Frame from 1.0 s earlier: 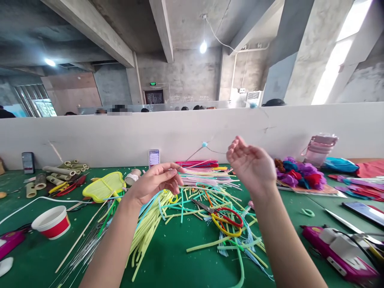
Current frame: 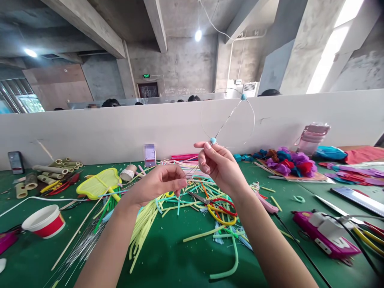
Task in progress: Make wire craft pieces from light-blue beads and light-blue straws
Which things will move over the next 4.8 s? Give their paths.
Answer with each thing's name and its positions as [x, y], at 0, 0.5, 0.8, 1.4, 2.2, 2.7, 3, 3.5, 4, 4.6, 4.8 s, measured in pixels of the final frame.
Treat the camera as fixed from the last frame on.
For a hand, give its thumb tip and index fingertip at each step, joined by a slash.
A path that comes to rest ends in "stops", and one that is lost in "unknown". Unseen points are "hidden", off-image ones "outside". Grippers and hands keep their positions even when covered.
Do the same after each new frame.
wire loop frame with light-blue beads: [220, 131] [222, 130] [221, 130] [219, 131] [222, 130] [222, 130] [222, 130] [222, 122] [239, 131] [242, 125] [235, 123]
left hand: [190, 182]/[183, 186] [190, 173]/[189, 170] [193, 181]/[190, 183] [187, 177]/[189, 182] [181, 171]/[182, 175] [187, 174]/[186, 179] [187, 174]/[186, 182] [177, 167]/[176, 174] [188, 173]/[184, 180] [193, 177]/[194, 185] [196, 181]/[198, 184]
right hand: [205, 142]/[196, 145] [207, 141]/[197, 144] [205, 142]/[195, 145] [204, 143]/[194, 149] [186, 165]/[185, 155] [188, 169]/[185, 156] [188, 168]/[184, 156] [219, 135]/[186, 131] [225, 139]/[220, 123] [229, 136]/[222, 132] [224, 134]/[217, 130]

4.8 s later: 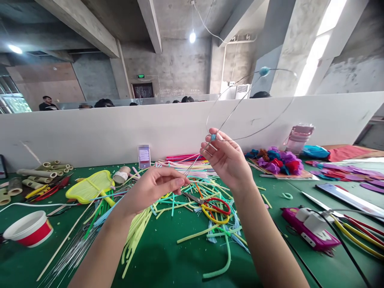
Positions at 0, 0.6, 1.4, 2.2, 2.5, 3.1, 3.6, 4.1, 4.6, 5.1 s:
wire loop frame with light-blue beads: [224, 125] [217, 125] [218, 124] [220, 125] [223, 131] [232, 127] [224, 120] [229, 122] [232, 124] [235, 118]
left hand: [187, 181]/[189, 185] [188, 178]/[187, 183] [192, 182]/[190, 187] [178, 181]/[180, 189] [167, 178]/[161, 189] [166, 182]/[169, 191] [192, 185]/[192, 187] [188, 175]/[193, 173] [193, 180]/[195, 178] [196, 189]/[195, 190]
right hand: [214, 135]/[207, 131] [209, 135]/[208, 136] [207, 137]/[219, 139] [210, 136]/[207, 135] [209, 143]/[210, 142] [217, 141]/[211, 136] [216, 132]/[212, 131] [217, 130]/[218, 134] [219, 134]/[226, 137] [221, 134]/[219, 135]

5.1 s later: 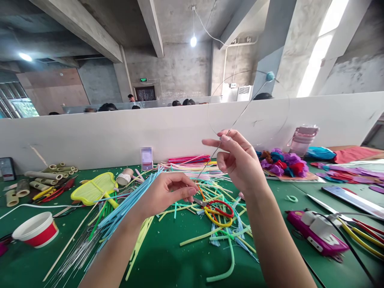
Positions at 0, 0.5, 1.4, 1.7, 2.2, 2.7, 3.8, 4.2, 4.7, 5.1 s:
wire loop frame with light-blue beads: [236, 121] [240, 107] [236, 119] [241, 119] [260, 113] [259, 122] [238, 125] [247, 115] stops
left hand: [199, 190]/[198, 192] [188, 178]/[192, 185] [202, 194]/[200, 195] [203, 199]/[206, 192] [202, 196]/[201, 196] [213, 204]/[210, 204] [201, 192]/[200, 196] [194, 192]/[193, 196] [201, 190]/[202, 190] [195, 179]/[195, 183]
right hand: [222, 137]/[221, 137] [227, 141]/[218, 119] [228, 130]/[223, 133] [233, 129]/[234, 135] [242, 129]/[241, 130] [237, 130]/[243, 147] [228, 132]/[222, 134] [240, 136]/[229, 125] [235, 133]/[232, 133] [232, 130]/[231, 129]

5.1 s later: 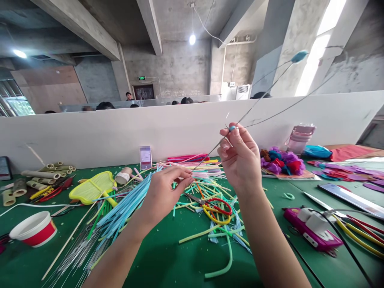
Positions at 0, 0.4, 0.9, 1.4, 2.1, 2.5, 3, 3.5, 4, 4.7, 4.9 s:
wire loop frame with light-blue beads: [247, 112] [240, 114] [256, 108] [254, 108] [250, 110] [252, 112] [260, 110] [248, 106] [253, 109] [255, 110] [248, 111]
left hand: [193, 177]/[193, 182] [195, 178]/[194, 182] [197, 184]/[196, 187] [200, 187]/[195, 190] [191, 182]/[188, 190] [192, 181]/[187, 188] [187, 176]/[183, 184] [200, 188]/[193, 194] [202, 186]/[201, 183] [191, 176]/[195, 175] [195, 182]/[194, 182]
right hand: [231, 128]/[230, 127] [228, 126]/[229, 132] [237, 129]/[231, 131] [235, 129]/[238, 135] [225, 131]/[223, 132] [226, 132]/[228, 145] [225, 131]/[224, 141] [226, 132]/[223, 139] [230, 129]/[226, 136] [232, 128]/[229, 134] [229, 128]/[226, 135]

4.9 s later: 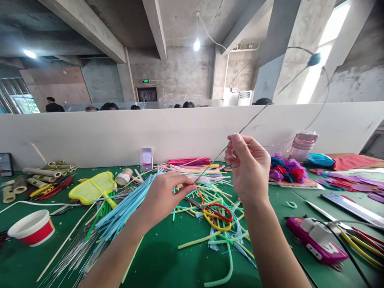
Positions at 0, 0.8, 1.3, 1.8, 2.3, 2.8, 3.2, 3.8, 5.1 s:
wire loop frame with light-blue beads: [253, 118] [251, 117] [247, 117] [261, 119] [241, 113] [265, 128] [249, 126] [239, 126] [180, 165]
left hand: [197, 186]/[197, 187] [202, 195]/[194, 204] [202, 203]/[188, 210] [188, 182]/[187, 190] [202, 202]/[191, 211] [209, 228]/[197, 230] [196, 194]/[188, 204] [200, 191]/[196, 190] [133, 190]/[132, 186]
right hand: [234, 134]/[230, 141] [234, 134]/[223, 143] [229, 137]/[223, 154] [234, 135]/[225, 145] [231, 139]/[219, 143] [265, 131]/[244, 159] [227, 136]/[226, 153] [219, 139]/[218, 151] [189, 182]/[191, 187]

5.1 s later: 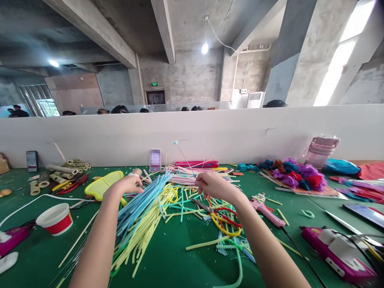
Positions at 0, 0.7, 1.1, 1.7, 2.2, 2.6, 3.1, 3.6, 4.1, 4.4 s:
wire loop frame with light-blue beads: [190, 166] [193, 177] [194, 177] [194, 176] [194, 177] [195, 175] [184, 183] [180, 190] stops
light-blue fuzzy straw: hidden hidden hidden [154, 194] [147, 178] [151, 189] [154, 169] [156, 170] [161, 173] [157, 174]
left hand: [144, 189]/[143, 186] [151, 176]/[151, 177] [162, 190]/[161, 186] [169, 187]/[168, 187] [153, 151]/[153, 152] [168, 175]/[166, 179] [166, 163]/[163, 165] [167, 166]/[163, 171] [173, 175]/[169, 177] [174, 179]/[171, 181]
right hand: [198, 183]/[200, 189] [203, 196]/[202, 200] [204, 197]/[201, 200] [205, 194]/[203, 197] [205, 192]/[202, 195] [204, 190]/[203, 194] [191, 203]/[191, 207] [195, 184]/[191, 181] [190, 171]/[181, 165] [190, 170]/[186, 168]

